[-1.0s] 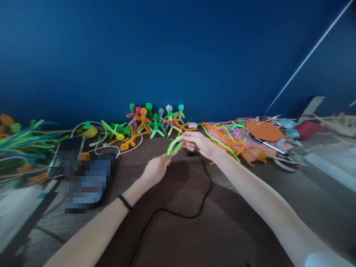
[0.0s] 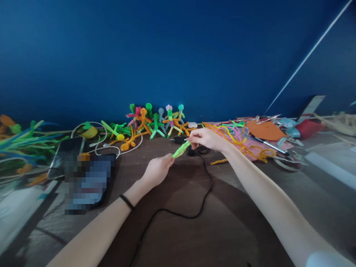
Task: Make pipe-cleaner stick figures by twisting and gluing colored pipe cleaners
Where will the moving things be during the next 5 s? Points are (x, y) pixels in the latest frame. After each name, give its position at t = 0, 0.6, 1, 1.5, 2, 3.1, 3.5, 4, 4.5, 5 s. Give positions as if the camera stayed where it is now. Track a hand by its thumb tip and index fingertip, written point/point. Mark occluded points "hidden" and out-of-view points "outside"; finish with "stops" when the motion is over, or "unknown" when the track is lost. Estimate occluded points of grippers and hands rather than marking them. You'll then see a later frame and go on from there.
light green pipe-cleaner bundle: (179, 152) (179, 154) (180, 155) (179, 155) (179, 155) (178, 149) (180, 154) (176, 151) (171, 159) (175, 157)
left hand: (173, 159)/(170, 167) (172, 161)/(170, 167) (171, 163)/(169, 168) (171, 162)/(169, 167) (169, 162)/(169, 165) (175, 156)/(174, 165) (182, 162)/(181, 168) (177, 156)/(180, 164) (174, 149)/(173, 151) (172, 148)/(170, 149)
right hand: (187, 140)/(193, 146) (188, 143)/(192, 144) (189, 148)/(187, 147) (189, 148)/(189, 149) (188, 146)/(188, 149) (183, 149)/(174, 143) (180, 147)/(180, 148) (176, 148)/(172, 147) (173, 146)/(173, 148) (173, 146)/(166, 145)

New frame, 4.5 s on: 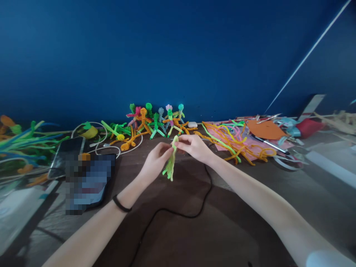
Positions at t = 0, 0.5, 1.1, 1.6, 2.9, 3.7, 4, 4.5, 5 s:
light green pipe-cleaner bundle: (171, 159) (175, 156) (175, 158) (175, 154) (170, 159) (167, 151) (169, 151) (172, 154) (173, 151)
left hand: (174, 149)/(173, 151) (172, 147)/(170, 149) (172, 150)/(171, 150) (168, 150)/(166, 150) (172, 145)/(172, 148) (171, 149)/(172, 152) (169, 149)/(172, 155) (172, 155)/(172, 163) (169, 153)/(171, 158)
right hand: (173, 145)/(173, 147) (173, 145)/(166, 144) (173, 148)/(165, 143) (176, 148)/(168, 147) (170, 147)/(173, 147) (177, 143)/(181, 145) (179, 146)/(178, 148) (176, 150)/(174, 154) (174, 151)/(177, 158)

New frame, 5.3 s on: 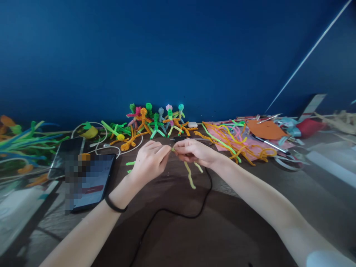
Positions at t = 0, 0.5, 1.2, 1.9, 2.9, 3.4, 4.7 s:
light green pipe-cleaner bundle: (174, 151) (173, 154) (174, 157) (174, 155) (172, 161) (165, 164) (173, 170)
left hand: (168, 153)/(169, 157) (162, 150)/(170, 148) (166, 149)/(166, 154) (167, 153)/(176, 141) (171, 151)/(176, 141) (173, 148)/(173, 141) (180, 152)/(180, 164)
right hand: (173, 150)/(177, 155) (171, 151)/(174, 155) (169, 147)/(175, 161) (171, 141)/(175, 162) (169, 142)/(167, 152) (177, 138)/(181, 147) (176, 142)/(183, 153)

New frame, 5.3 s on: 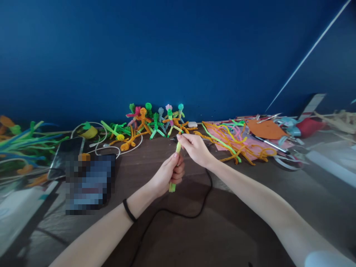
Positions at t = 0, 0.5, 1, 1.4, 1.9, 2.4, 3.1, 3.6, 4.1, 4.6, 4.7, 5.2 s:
light green pipe-cleaner bundle: (175, 166) (176, 162) (174, 167) (172, 167) (172, 165) (172, 164) (170, 164) (171, 164) (168, 165) stops
orange pipe cleaner: (219, 145) (219, 145) (219, 145) (219, 145) (219, 145) (219, 145) (219, 145) (219, 145) (218, 143) (218, 142) (219, 141) (219, 135)
left hand: (180, 152)/(178, 164) (182, 155)/(185, 160) (181, 153)/(185, 161) (178, 152)/(179, 161) (178, 151)/(178, 161) (177, 151)/(178, 160) (177, 155)/(176, 160) (177, 154)/(178, 161) (172, 154)/(172, 159) stops
right hand: (178, 136)/(186, 149) (178, 138)/(187, 149) (177, 141)/(186, 152) (178, 142)/(179, 149) (175, 145)/(177, 149) (173, 149)/(178, 151) (172, 149)/(178, 152) (178, 138)/(180, 147) (204, 136)/(205, 138) (205, 135)/(205, 137) (208, 132)/(206, 133) (197, 125)/(194, 127)

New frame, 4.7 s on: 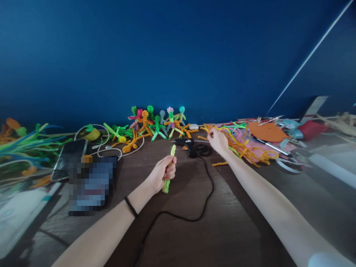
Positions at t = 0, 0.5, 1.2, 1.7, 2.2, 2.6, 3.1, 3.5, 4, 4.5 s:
orange pipe cleaner: (221, 144) (221, 138) (212, 156) (214, 156) (215, 158) (204, 157) (201, 157) (200, 157) (197, 155) (191, 152)
left hand: (174, 156)/(174, 162) (174, 157)/(174, 162) (174, 154)/(173, 159) (174, 153)/(172, 156) (174, 153)/(172, 160) (172, 152)/(172, 159) (175, 152)/(174, 157) (176, 155)/(173, 161) (172, 149)/(174, 159) (175, 155)/(173, 159)
right hand: (209, 135)/(208, 135) (198, 128)/(195, 130) (174, 153)/(178, 158) (175, 153)/(183, 158) (174, 155)/(181, 160) (176, 156)/(176, 159) (177, 157)/(169, 152) (176, 155)/(170, 153) (177, 153)/(172, 154) (177, 153)/(177, 156)

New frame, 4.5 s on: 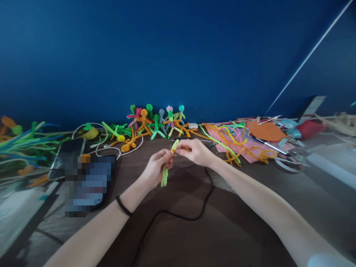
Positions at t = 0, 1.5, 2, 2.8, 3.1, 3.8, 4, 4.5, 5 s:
light green pipe-cleaner bundle: (167, 163) (176, 151) (175, 152) (175, 149) (168, 159) (168, 164) stops
orange pipe cleaner: (190, 151) (200, 161) (201, 165) (199, 162) (200, 162) (193, 157) (192, 156) (193, 158) (201, 167)
left hand: (174, 154)/(172, 158) (176, 153)/(175, 156) (178, 156)/(178, 153) (176, 152)/(174, 151) (176, 149)/(173, 150) (173, 151)/(172, 149) (171, 151)/(170, 149) (171, 150)/(170, 150) (172, 154)/(176, 149)

